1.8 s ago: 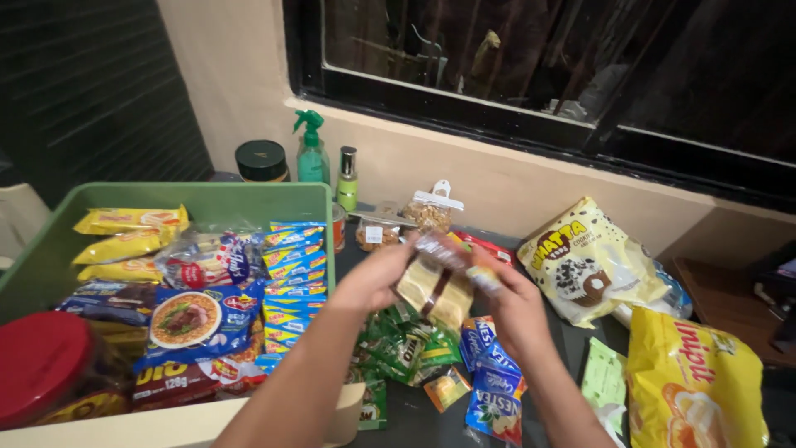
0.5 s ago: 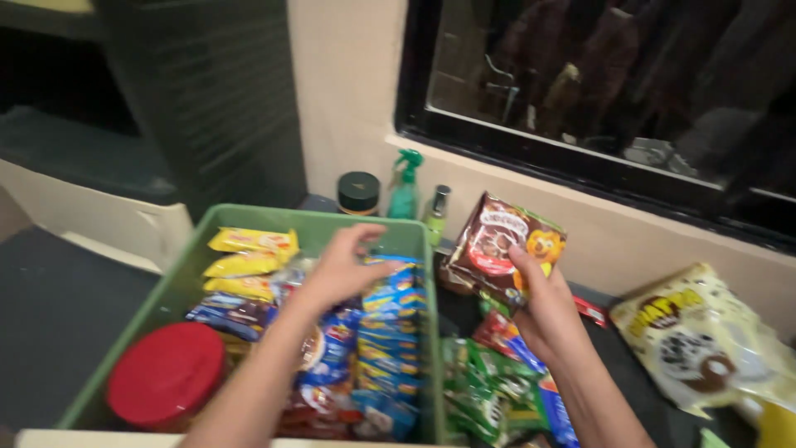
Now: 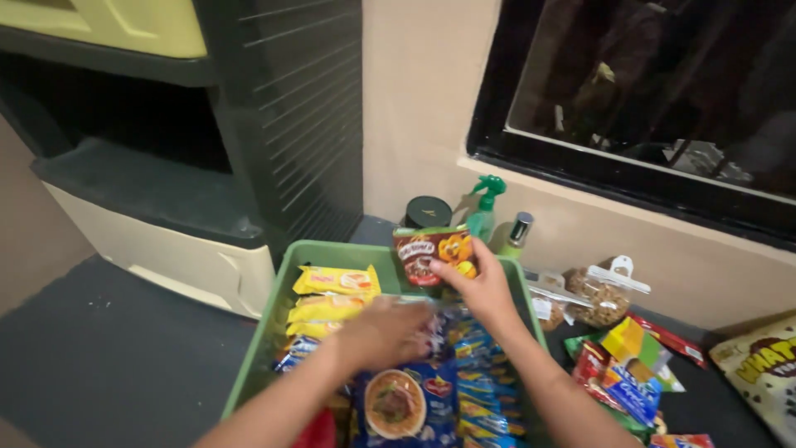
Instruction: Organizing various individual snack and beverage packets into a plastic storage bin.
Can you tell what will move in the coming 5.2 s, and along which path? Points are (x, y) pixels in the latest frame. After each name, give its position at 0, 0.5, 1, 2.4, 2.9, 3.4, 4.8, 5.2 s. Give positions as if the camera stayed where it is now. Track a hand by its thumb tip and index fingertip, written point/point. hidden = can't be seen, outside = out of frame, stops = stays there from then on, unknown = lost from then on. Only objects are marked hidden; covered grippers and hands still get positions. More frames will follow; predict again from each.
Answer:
brown Koko Krunch cereal packet: (435, 256) (381, 276) (385, 286) stops
blue Nestea apple sachet: outside outside outside outside outside outside (643, 382) (530, 369)
clear SkyFlakes cracker pack: (425, 331) (412, 340) (410, 339) (391, 331) stops
left hand: (424, 349)/(431, 314) (393, 354)/(423, 324) (395, 352)/(415, 318) unknown
right hand: (438, 263)/(448, 246) (385, 286)/(400, 267) (408, 299)/(417, 287) (698, 368)/(697, 366) outside outside (680, 381)/(664, 359) (562, 345)/(551, 365)

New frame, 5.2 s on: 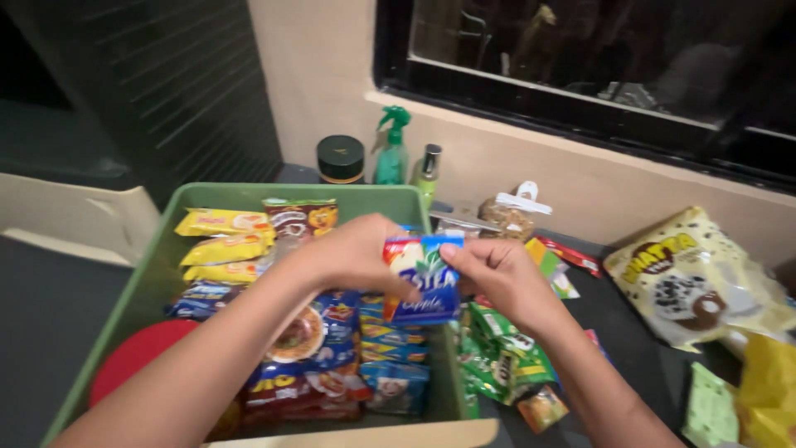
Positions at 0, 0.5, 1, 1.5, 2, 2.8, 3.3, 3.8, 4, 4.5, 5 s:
blue Nestea apple sachet: (422, 280) (392, 380) (392, 397) (392, 412) (392, 412) (392, 412) (392, 412) (392, 412) (392, 412) (392, 412) hidden
blue Nestea apple sachet: (599, 387) (599, 387) (599, 387) (599, 387) (599, 387) (612, 393) (616, 313) (523, 268) (449, 261) (374, 371) (386, 403)
left hand: (413, 301)/(410, 279) (369, 397)/(373, 376) (383, 392)/(378, 393) (404, 349)/(384, 336) (596, 326)/(585, 318) (603, 399)/(578, 342) (629, 307)/(607, 301) (545, 253)/(520, 244) (461, 249)/(449, 225) (351, 399)/(352, 372) (361, 413)/(356, 398)
right hand: (449, 254)/(442, 275) (411, 361)/(406, 357) (417, 371)/(423, 371) (466, 320)/(474, 308) (616, 335)/(609, 331) (613, 350)/(606, 354) (648, 317)/(629, 313) (538, 266)/(531, 229) (466, 258)/(464, 241) (387, 362)/(374, 352) (413, 382)/(418, 382)

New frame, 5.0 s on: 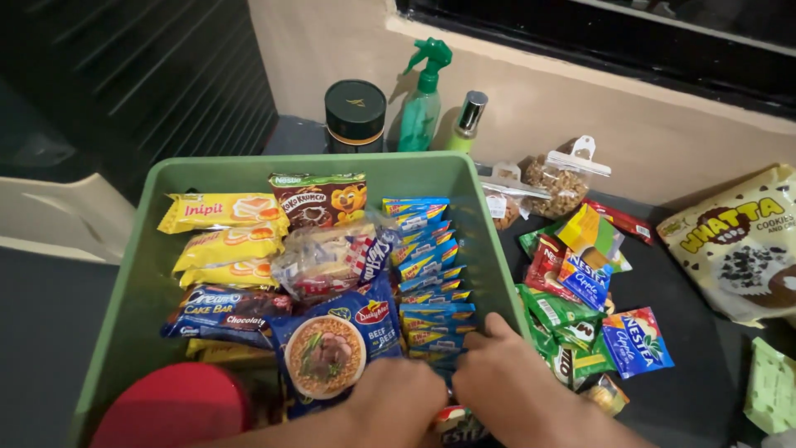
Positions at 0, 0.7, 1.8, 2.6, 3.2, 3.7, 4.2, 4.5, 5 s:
blue Nestea apple sachet: (637, 342) (637, 342) (628, 345) (688, 300) (540, 319) (456, 410) (455, 413) stops
left hand: (427, 437)/(418, 417) (506, 302)/(499, 286) (629, 356)/(630, 304) (715, 322)/(666, 298) (580, 337)/(551, 307) (441, 442)/(445, 397) (416, 447)/(422, 422) (412, 443)/(413, 441) outside
right hand: (488, 400)/(493, 401) (621, 292)/(609, 269) (641, 352)/(652, 329) (735, 283)/(703, 282) (584, 306)/(565, 301) (490, 421)/(464, 388) (507, 426)/(508, 424) (495, 432)/(512, 428) (487, 438)/(501, 438)

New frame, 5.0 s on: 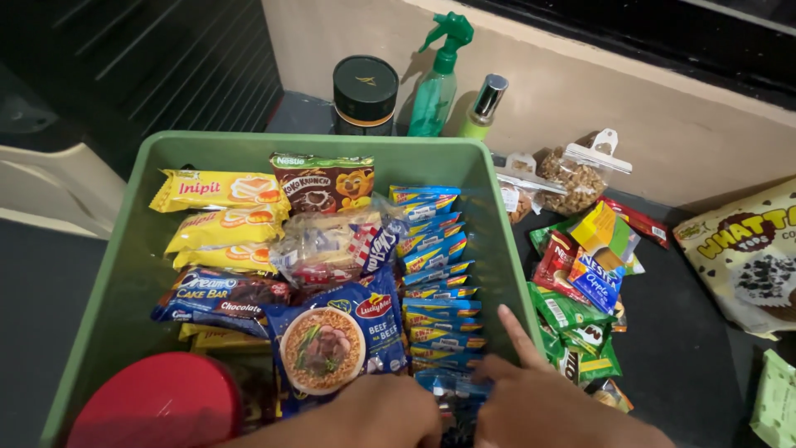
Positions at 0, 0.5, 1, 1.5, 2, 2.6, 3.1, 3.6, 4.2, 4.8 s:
blue Nestea apple sachet: (596, 280) (596, 280) (596, 280) (596, 280) (596, 280) (604, 294) (667, 284) (626, 285) (462, 393) (447, 426)
left hand: outside (430, 443)/(406, 424) outside/(398, 435) (531, 322)/(503, 308) (642, 281)/(616, 277) (603, 285)/(576, 282) (653, 288)/(647, 273) (632, 309)/(617, 283) (413, 444)/(398, 431) outside
right hand: (494, 442)/(509, 443) (504, 397)/(510, 406) (518, 390)/(516, 389) (647, 321)/(625, 302) (708, 271)/(684, 266) (614, 285)/(608, 286) (684, 277)/(662, 277) (646, 265)/(619, 257) (491, 380)/(480, 367) (493, 422)/(497, 422)

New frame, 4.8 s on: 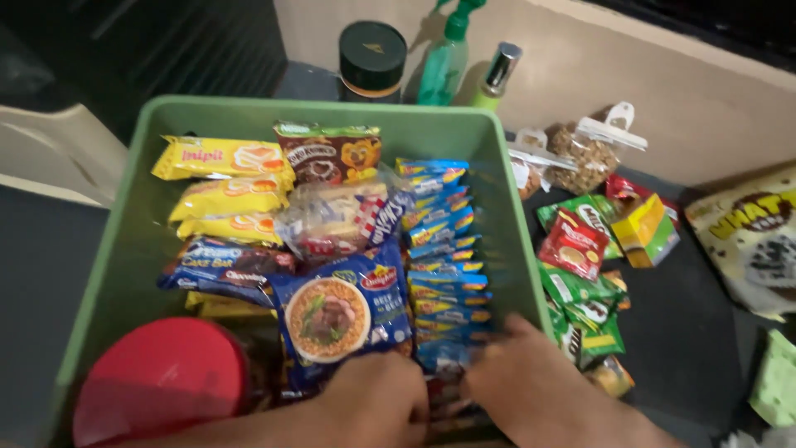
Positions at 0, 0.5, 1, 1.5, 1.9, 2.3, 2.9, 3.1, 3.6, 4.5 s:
blue Nestea apple sachet: (448, 401) (444, 406) (436, 406) (456, 392) (445, 395) (446, 376) stops
blue Lucky Me noodle packet: (340, 312) (340, 312) (340, 312) (340, 312) (340, 312) (340, 312) (340, 312) (340, 312) (340, 312) (350, 282)
left hand: (421, 441)/(410, 427) outside/(421, 444) (425, 421)/(420, 406) (430, 381)/(427, 365) (424, 378)/(423, 366) (412, 362)/(415, 366) (433, 378)/(421, 367) (429, 370)/(423, 357) (428, 345)/(423, 331) (336, 384)/(417, 280)
right hand: (494, 398)/(498, 399) (493, 400)/(491, 410) (465, 416)/(472, 419) (479, 360)/(489, 363) (462, 379)/(476, 362) (464, 311)/(461, 299) (479, 292)/(457, 293) (486, 274)/(463, 274) (484, 253)/(464, 256) (471, 269)/(460, 255)

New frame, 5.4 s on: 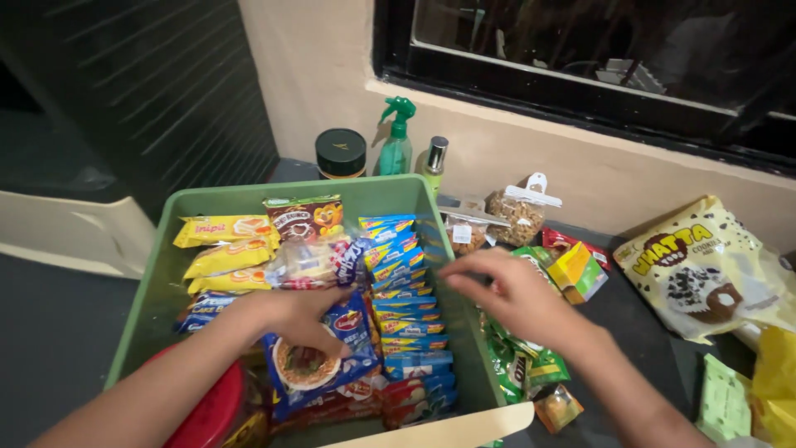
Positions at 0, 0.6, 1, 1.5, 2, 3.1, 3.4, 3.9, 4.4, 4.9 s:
blue Lucky Me noodle packet: (320, 352) (314, 364) (314, 364) (317, 378) (332, 360) stops
blue chocolate cake bar packet: (211, 310) (211, 310) (211, 310) (211, 310) (211, 310) (245, 323) (246, 309) stops
small yellow and green box: (577, 273) (577, 273) (577, 273) (577, 273) (577, 273) (577, 273) (577, 273) (577, 273) (557, 251) (569, 225)
left hand: (342, 357)/(343, 298) (354, 370)/(345, 297) (348, 379)/(332, 346) (356, 368)/(362, 329) (288, 316)/(309, 293) (228, 330)/(252, 311) (344, 266)/(362, 232) (571, 250)/(569, 235) (566, 262)/(521, 240) (574, 221)/(544, 195)
right hand: (454, 285)/(446, 272) (350, 300)/(343, 295) (338, 329)/(351, 327) (337, 332)/(353, 333) (357, 277)/(344, 281) (290, 308)/(304, 307) (433, 217)/(415, 219) (607, 248)/(596, 251) (563, 256)/(571, 243) (576, 222)/(574, 214)

